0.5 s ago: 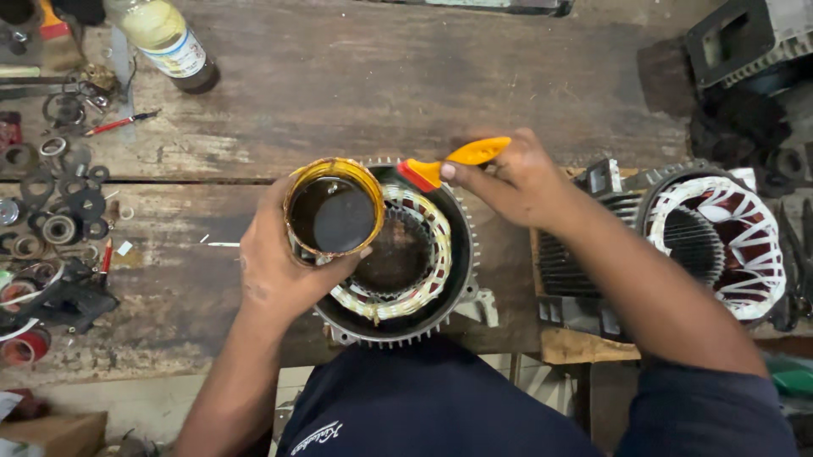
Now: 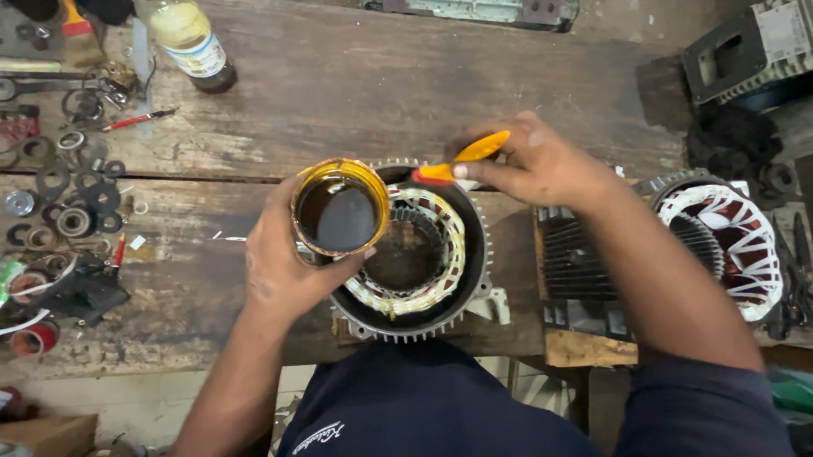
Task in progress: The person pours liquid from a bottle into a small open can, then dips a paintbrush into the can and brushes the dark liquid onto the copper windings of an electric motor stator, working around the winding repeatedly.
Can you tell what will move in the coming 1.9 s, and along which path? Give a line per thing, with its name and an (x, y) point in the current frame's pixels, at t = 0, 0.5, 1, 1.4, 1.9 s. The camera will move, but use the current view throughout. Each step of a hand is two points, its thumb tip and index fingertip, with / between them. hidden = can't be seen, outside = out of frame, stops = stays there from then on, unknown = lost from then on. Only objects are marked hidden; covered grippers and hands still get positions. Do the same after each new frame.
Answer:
small open can of dark varnish: (340, 211) (307, 201) (284, 197) (276, 196) (284, 203)
paintbrush with yellow handle and red ferrule: (457, 161) (446, 175) (424, 176) (435, 221) (405, 250)
left hand: (369, 249)/(305, 171) (333, 242)/(270, 160) (302, 240)/(254, 153) (294, 239)/(244, 150) (302, 250)/(256, 157)
right hand: (463, 172)/(460, 150) (442, 185)/(439, 168) (425, 185)/(424, 171) (432, 231)/(432, 206) (417, 280)/(396, 247)

